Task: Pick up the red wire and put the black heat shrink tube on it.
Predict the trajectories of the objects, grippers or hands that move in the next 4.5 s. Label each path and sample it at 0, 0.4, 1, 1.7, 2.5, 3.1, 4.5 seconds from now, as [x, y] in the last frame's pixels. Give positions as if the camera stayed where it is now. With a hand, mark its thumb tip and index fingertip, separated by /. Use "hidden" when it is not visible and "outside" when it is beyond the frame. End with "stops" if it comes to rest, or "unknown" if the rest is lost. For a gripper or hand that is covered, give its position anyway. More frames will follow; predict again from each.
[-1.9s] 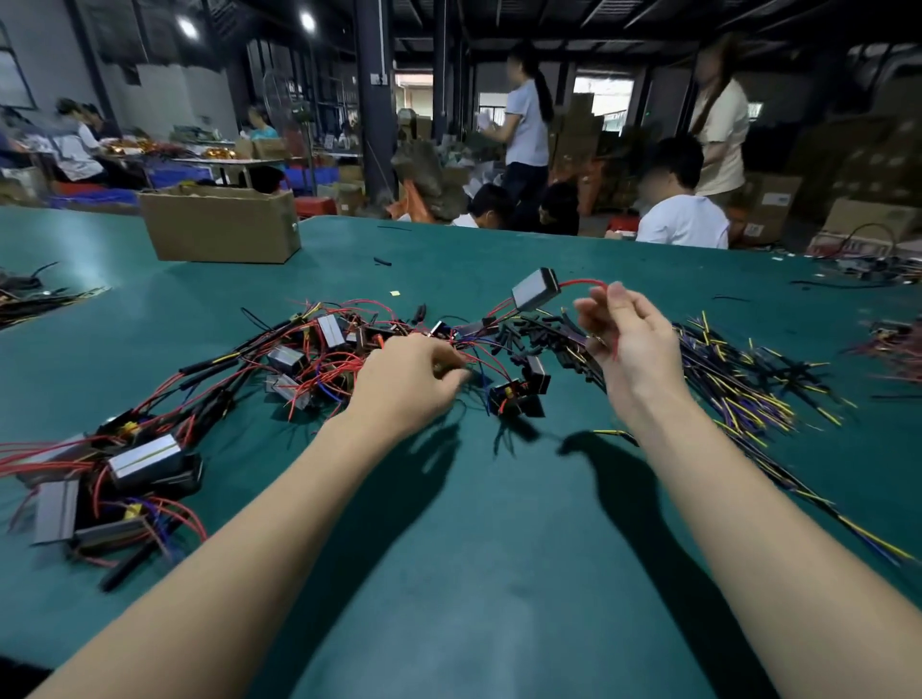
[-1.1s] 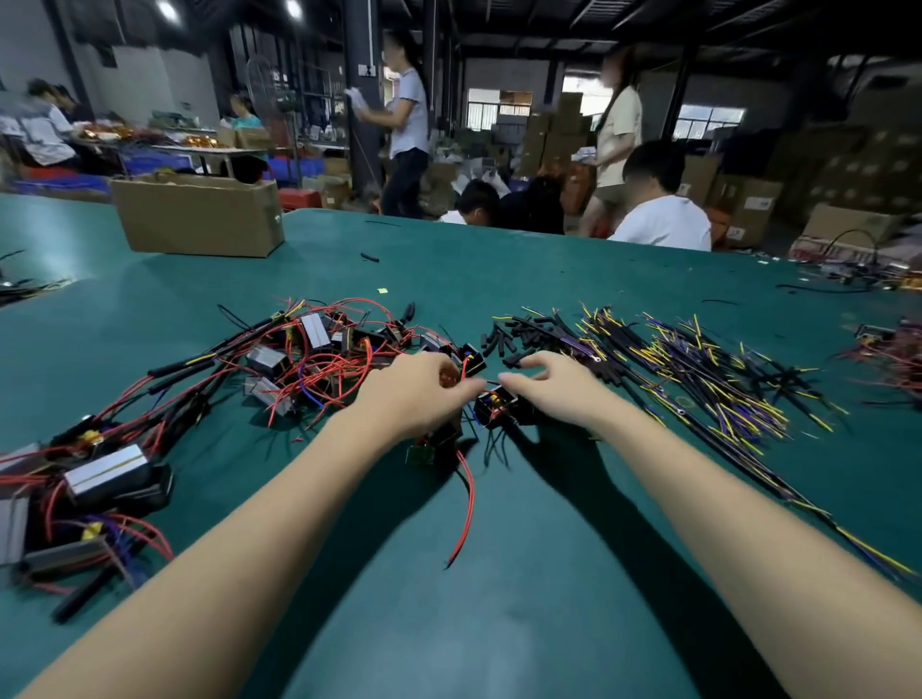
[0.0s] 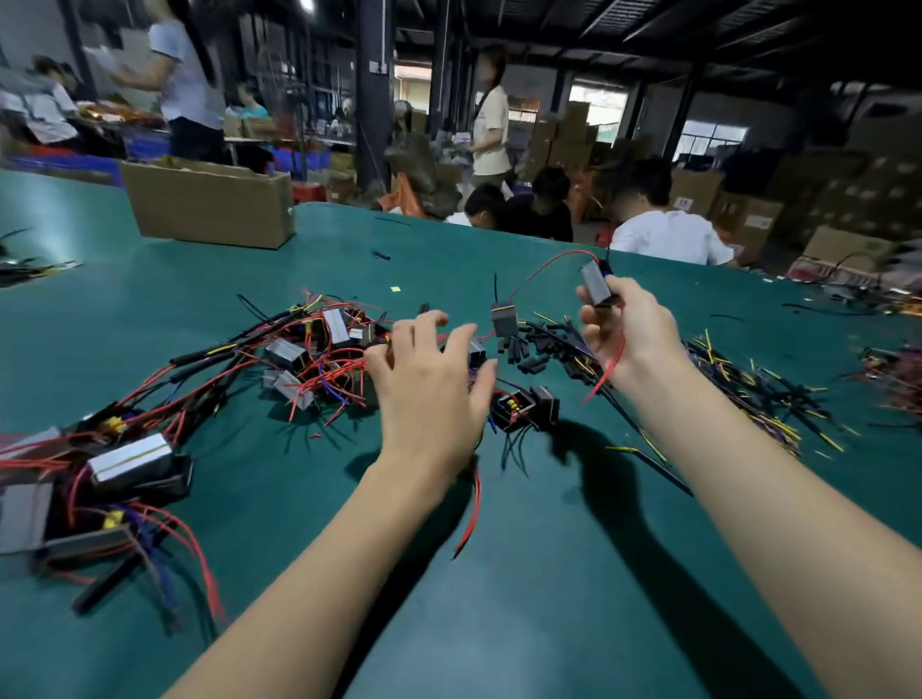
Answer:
pair of small gray modules with red wires: [576, 288] [644, 341] [646, 388] [571, 409] [577, 391] [590, 416] [444, 305]
left hand: [488, 356]/[467, 324] [565, 373]/[538, 327] [555, 350]/[565, 371] [555, 364]/[566, 360] [528, 366]/[547, 362] [523, 379]/[537, 366] [531, 401]/[523, 406]
right hand: [599, 282]/[584, 282] [646, 341]/[630, 345] [643, 400]/[639, 371] [593, 400]/[583, 405] [591, 398]/[575, 402] [598, 401]/[582, 409] [459, 294]/[451, 278]

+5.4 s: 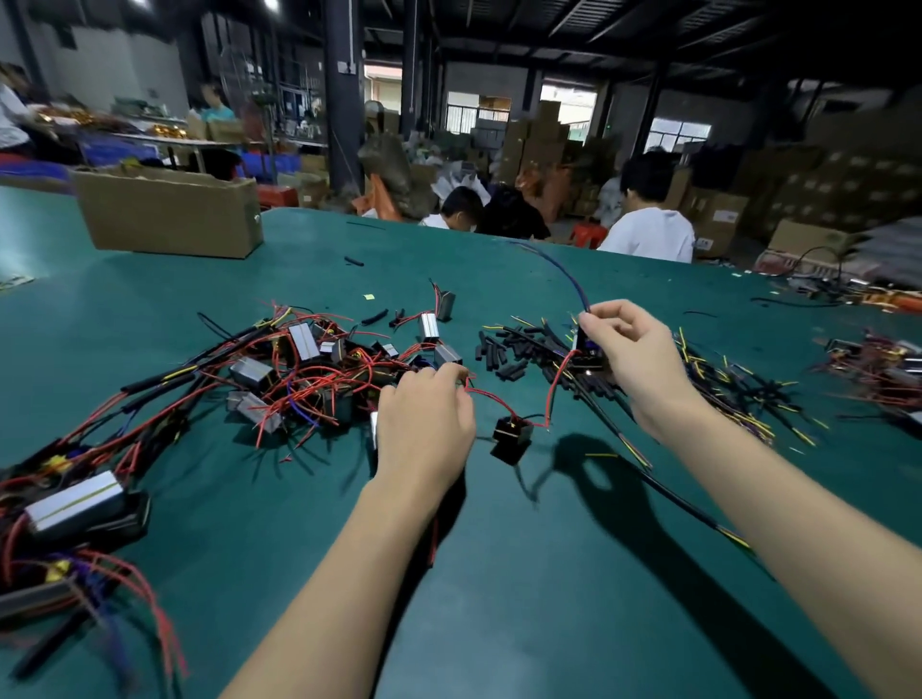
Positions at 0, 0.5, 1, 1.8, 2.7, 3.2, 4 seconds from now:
pair of dark modules with red and black wires: [545, 404] [566, 435] [531, 442] [540, 443] [517, 415] [532, 420] [511, 418]
left hand: [457, 380]/[460, 361] [569, 417]/[564, 427] [530, 381]/[540, 392] [551, 405]/[550, 399] [482, 353]/[487, 359] [531, 382]/[530, 397] [509, 379]/[505, 391]
right hand: [579, 316]/[582, 322] [590, 377]/[594, 380] [555, 393]/[548, 382] [559, 385]/[553, 387] [578, 382]/[569, 388] [539, 399]/[538, 412] [545, 415]/[552, 430]

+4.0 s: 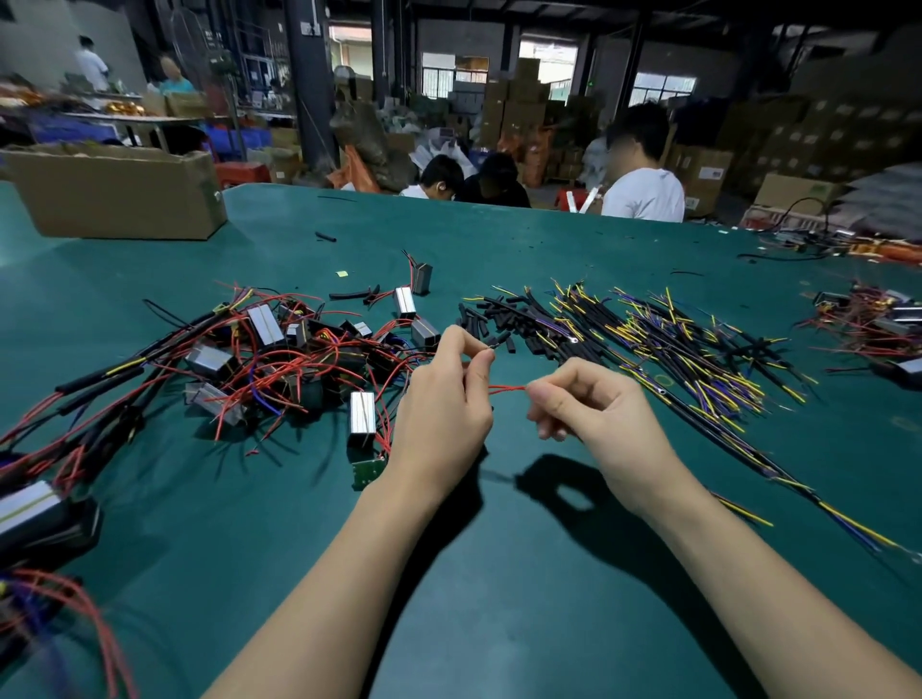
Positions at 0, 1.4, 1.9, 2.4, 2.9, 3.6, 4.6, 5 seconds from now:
pair of dark modules with red and black wires: [488, 395] [482, 410] [486, 414] [489, 412] [492, 414] [500, 414] [497, 429] [496, 414]
black heat shrink tube: hidden [527, 344] [523, 345] [523, 343] [513, 349] [516, 353] [503, 377] [512, 369]
left hand: [485, 353]/[481, 366] [487, 354]/[503, 348] [489, 350]/[503, 346] [492, 354]/[504, 346] [495, 361]/[506, 338] [512, 372]/[513, 352] [504, 387]/[492, 392] [519, 381]/[517, 379]
right hand: [525, 389]/[532, 404] [538, 334]/[534, 339] [534, 328]/[541, 344] [534, 325]/[542, 342] [522, 332]/[530, 349] [517, 339]/[527, 344] [512, 362]/[516, 366] [520, 352]/[521, 356]

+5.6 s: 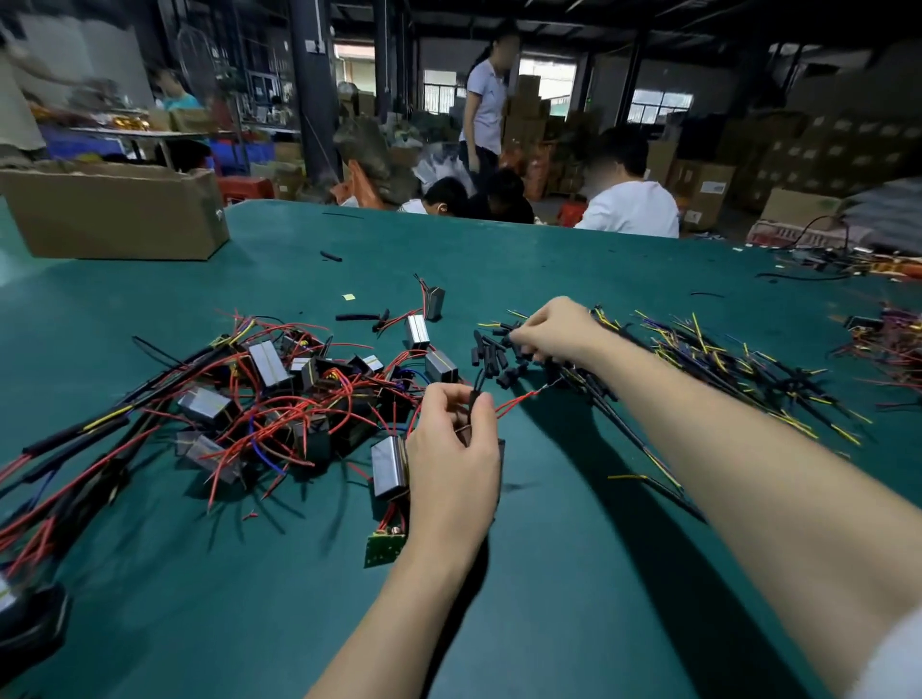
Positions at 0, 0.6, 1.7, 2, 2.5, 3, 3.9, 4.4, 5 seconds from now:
pair of dark modules with red and black wires: [473, 421] [473, 425] [486, 431] [491, 435] [512, 453] [503, 442] stops
black heat shrink tube: [474, 398] [476, 399] [499, 415] [506, 415] [498, 417] [505, 417] [499, 423] [489, 429] [493, 431]
black heat shrink tube: [504, 331] [514, 315] [600, 391] [594, 393] [561, 416] [555, 423] [539, 427] [509, 447] [506, 451]
left hand: [489, 388]/[486, 399] [519, 392]/[505, 393] [533, 410]/[532, 425] [537, 410]/[537, 425] [531, 404]/[543, 427] [530, 417]/[527, 431] [548, 431]/[545, 434] [538, 438]/[533, 450] [541, 435]/[535, 450]
right hand: [514, 333]/[517, 346] [514, 320]/[521, 328] [592, 383]/[607, 393] [584, 389]/[593, 393] [530, 429]/[533, 431] [574, 409]/[565, 417] [548, 415]/[546, 437] [535, 420]/[538, 444] [574, 350]/[573, 344]

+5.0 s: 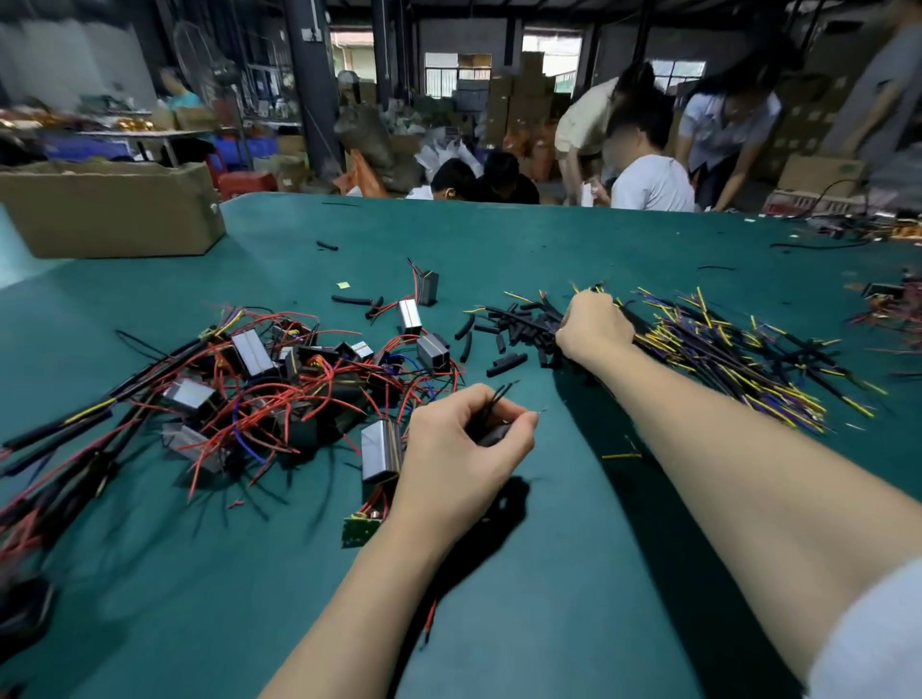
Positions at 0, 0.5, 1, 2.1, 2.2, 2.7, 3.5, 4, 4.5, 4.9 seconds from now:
pair of dark modules with red and black wires: [490, 429] [470, 418] [476, 441] [497, 453] [498, 454] [501, 453] [494, 472] [492, 485] [498, 493] [490, 484]
black heat shrink tube: [481, 414] [464, 399] [460, 401] [495, 413] [496, 414] [497, 413] hidden hidden hidden hidden
black heat shrink tube: [494, 434] [484, 413] [475, 392] [507, 411] [509, 412] [511, 411] hidden hidden hidden hidden
black sleeved cable with yellow and purple wires: [612, 353] [643, 421] [631, 461] [714, 510] [716, 512] [735, 527] [757, 539] [754, 534] [745, 526] [749, 526]
left hand: [531, 416]/[524, 432] [515, 383]/[516, 390] [504, 381]/[506, 400] [543, 404]/[550, 428] [542, 406]/[544, 429] [544, 404]/[543, 424] [532, 397]/[535, 410] [535, 403]/[553, 420] [560, 410]/[556, 430] [544, 404]/[538, 434]
right hand: [572, 329]/[571, 323] [620, 404]/[619, 413] [649, 480]/[653, 488] [556, 396]/[550, 399] [561, 393]/[554, 398] [547, 405]/[557, 416] [556, 409]/[552, 417] [549, 411]/[555, 406] [549, 412]/[556, 423] [538, 421]/[558, 432]

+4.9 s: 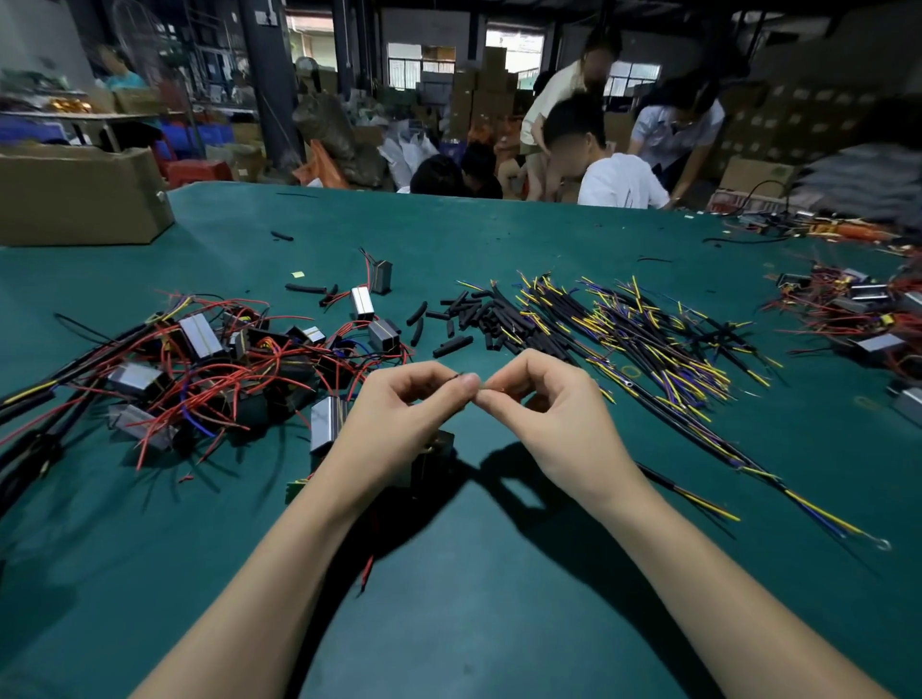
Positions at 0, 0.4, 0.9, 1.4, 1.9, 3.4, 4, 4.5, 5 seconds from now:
pair of dark modules with red and black wires: [429, 450] [433, 438] [439, 419] [451, 420] [437, 408] [445, 414] stops
black heat shrink tube: hidden hidden [433, 402] [453, 414] hidden hidden hidden hidden hidden
black sleeved cable with yellow and purple wires: [644, 471] [639, 465] [660, 480] [526, 438] [541, 420] [522, 416] [613, 453] [555, 457] [643, 471]
left hand: [477, 376]/[473, 403] [472, 381]/[467, 397] [489, 391]/[492, 390] [488, 404]/[478, 410] [472, 390]/[479, 396] [473, 403]/[476, 409] [483, 407]/[482, 412] [478, 408]/[482, 412] [475, 401]/[481, 408]
right hand: [471, 392]/[488, 400] [472, 395]/[477, 398] [483, 391]/[483, 397] [487, 403]/[493, 409] [489, 403]/[488, 406] [480, 405]/[479, 409] [479, 411]/[481, 428] [488, 390]/[477, 414] [487, 403]/[485, 406]

